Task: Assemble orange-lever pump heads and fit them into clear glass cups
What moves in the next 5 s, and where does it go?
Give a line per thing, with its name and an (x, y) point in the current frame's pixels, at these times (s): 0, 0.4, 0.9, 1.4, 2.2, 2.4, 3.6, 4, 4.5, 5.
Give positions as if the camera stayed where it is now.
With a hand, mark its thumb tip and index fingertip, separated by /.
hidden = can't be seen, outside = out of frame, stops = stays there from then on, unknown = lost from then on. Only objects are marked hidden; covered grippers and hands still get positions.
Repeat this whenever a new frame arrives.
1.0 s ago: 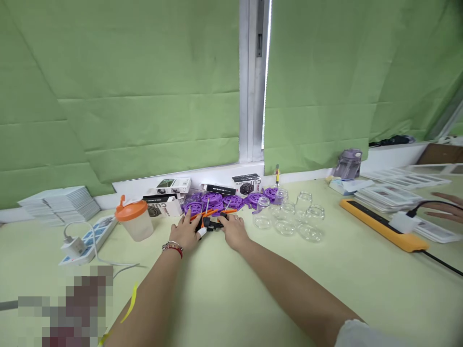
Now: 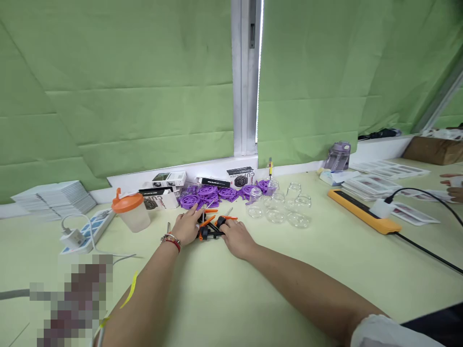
pile of orange-lever pump heads: (205, 228) (209, 231) (199, 254) (200, 260) (198, 262) (174, 279) stops
black pump head with orange lever: (221, 222) (225, 225) (220, 235) (219, 235) (219, 232) (220, 233) (220, 233) (220, 233) (225, 231) (230, 222)
black pump head with orange lever: hidden (210, 237) (206, 252) (208, 254) (209, 248) (214, 251) stops
clear glass cup: (300, 213) (300, 213) (300, 213) (300, 213) (300, 213) (300, 213) (300, 213) (300, 213) (298, 210) (315, 207)
left hand: (194, 227)/(204, 210) (201, 227)/(206, 220) (194, 241)/(195, 231) (196, 245)/(196, 233) (192, 240)/(190, 224) (181, 252)/(172, 231) (170, 288)/(155, 270) (210, 253)/(209, 236) (220, 239)/(227, 230) (227, 232)/(232, 221)
right hand: (224, 235)/(220, 231) (228, 240)/(226, 237) (225, 254)/(223, 249) (225, 254)/(224, 248) (231, 252)/(225, 231) (249, 252)/(248, 229) (277, 262)/(280, 240) (293, 229)/(315, 213) (291, 223)/(306, 209) (303, 216)/(323, 208)

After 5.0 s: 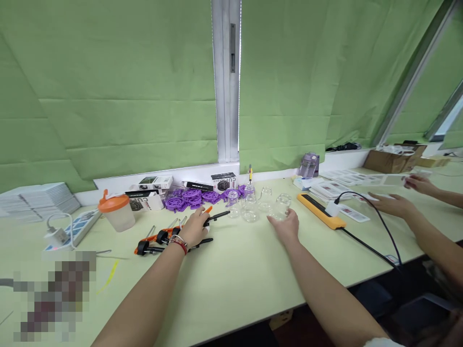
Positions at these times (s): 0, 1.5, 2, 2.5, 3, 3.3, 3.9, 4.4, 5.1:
black pump head with orange lever: (208, 220) (180, 236) (185, 242) (192, 242) stops
clear glass cup: (280, 207) (225, 224) (220, 232) (216, 236) (217, 240) stops
left hand: (204, 228)/(210, 220) (181, 246)/(187, 227) (187, 249)/(190, 230) (195, 252)/(196, 231) stops
right hand: (270, 215)/(287, 208) (230, 238)/(231, 215) (225, 244)/(224, 221) (222, 248)/(221, 223) (222, 233)/(221, 224) (224, 236)/(220, 222) (224, 234)/(218, 228) (225, 228)/(219, 226) (225, 227)/(218, 229)

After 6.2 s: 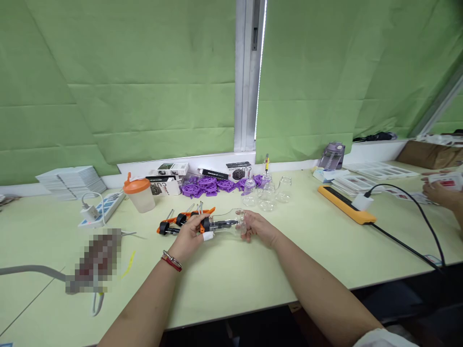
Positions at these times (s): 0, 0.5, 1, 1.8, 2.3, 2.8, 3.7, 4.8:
right hand: (243, 215)/(236, 213) (243, 215)/(236, 214) (242, 219)/(235, 209) (243, 214)/(234, 210) (242, 217)/(235, 208) (241, 221)/(235, 206) (242, 225)/(237, 204) (241, 228)/(236, 204)

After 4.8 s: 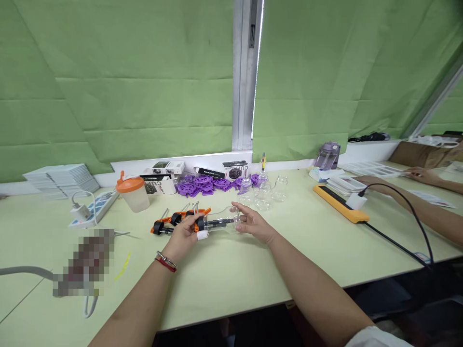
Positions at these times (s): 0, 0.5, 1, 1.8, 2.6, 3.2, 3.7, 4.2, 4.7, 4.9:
black pump head with orange lever: (202, 224) (201, 223) (201, 222) (201, 222) (200, 222) (202, 224) (216, 188) (219, 183) stops
clear glass cup: (225, 221) (224, 221) (225, 220) (224, 220) (223, 221) (227, 222) (222, 204) (219, 199) stops
left hand: (208, 232)/(207, 214) (207, 232)/(206, 214) (207, 232)/(205, 213) (206, 231)/(204, 214) (205, 232)/(204, 215) (205, 230)/(207, 214) (193, 221)/(193, 206) (204, 234)/(203, 217) (202, 234)/(206, 217) (199, 234)/(204, 217)
right hand: (236, 228)/(232, 203) (238, 223)/(233, 202) (238, 218)/(229, 208) (234, 218)/(230, 206) (233, 218)/(229, 209) (229, 235)/(229, 204) (219, 211)/(227, 196) (215, 204)/(224, 192) (245, 198)/(257, 186) (257, 203)/(277, 191)

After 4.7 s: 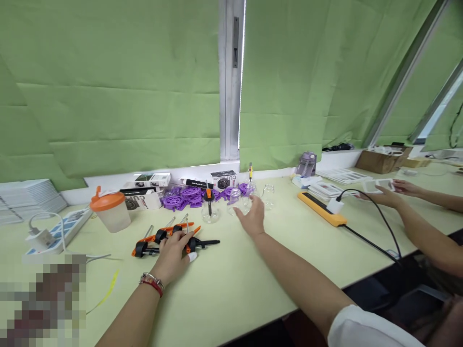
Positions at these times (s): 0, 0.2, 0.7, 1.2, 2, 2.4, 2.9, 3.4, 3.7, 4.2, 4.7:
black pump head with orange lever: (194, 243) (192, 245) (192, 243) (181, 235) (194, 243) stops
clear glass cup: (251, 203) (254, 207) (256, 206) (232, 218) (219, 238) (219, 238) (220, 239) (218, 238) stops
left hand: (192, 253)/(195, 233) (188, 253)/(194, 234) (189, 251)/(194, 235) (188, 243)/(185, 225) (200, 252)/(200, 231) stops
right hand: (235, 210)/(247, 197) (247, 214)/(265, 201) (249, 215)/(262, 203) (248, 228)/(237, 210) (231, 248)/(220, 227) (230, 251)/(221, 225) (228, 246)/(225, 226) (232, 243)/(225, 221) (230, 232)/(222, 231) (230, 235)/(225, 219) (230, 238)/(223, 221)

